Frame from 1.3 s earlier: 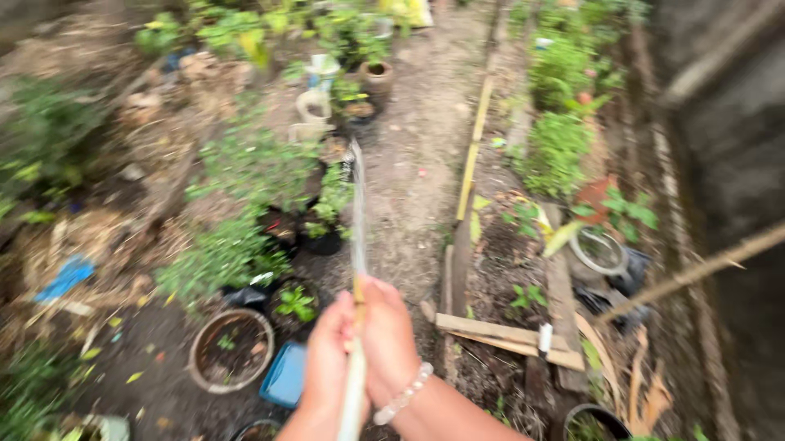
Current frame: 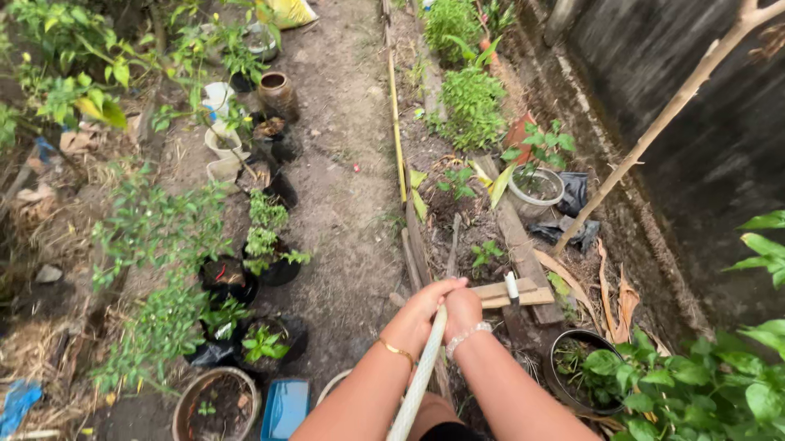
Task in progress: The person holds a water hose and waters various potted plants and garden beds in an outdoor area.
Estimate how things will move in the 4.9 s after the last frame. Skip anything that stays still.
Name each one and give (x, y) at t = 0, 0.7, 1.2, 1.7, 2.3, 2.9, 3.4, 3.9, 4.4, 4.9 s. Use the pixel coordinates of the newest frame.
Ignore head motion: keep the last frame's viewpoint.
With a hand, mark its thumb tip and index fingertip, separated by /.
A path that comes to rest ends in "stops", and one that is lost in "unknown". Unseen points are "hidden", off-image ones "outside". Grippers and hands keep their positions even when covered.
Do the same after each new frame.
white garden hose: (424, 367) (423, 372) (425, 370) (418, 368) (419, 420) (433, 416) (444, 405) (450, 385) (452, 389) (466, 400)
left hand: (465, 276)/(467, 285) (455, 287)/(459, 302) (457, 291)/(461, 304) (446, 295)/(453, 305) (422, 307)/(412, 328) (418, 327)/(411, 355) (448, 317)/(441, 333) (471, 323)/(463, 337) (477, 328)/(481, 342) (499, 341)/(504, 355)
right hand: (453, 279)/(444, 284) (452, 286)/(444, 291) (454, 291)/(443, 297) (444, 292)/(434, 301) (419, 308)/(415, 320) (418, 322)/(412, 331) (447, 311)/(441, 321) (474, 316)/(464, 323) (481, 321)/(471, 326) (503, 337)/(492, 340)

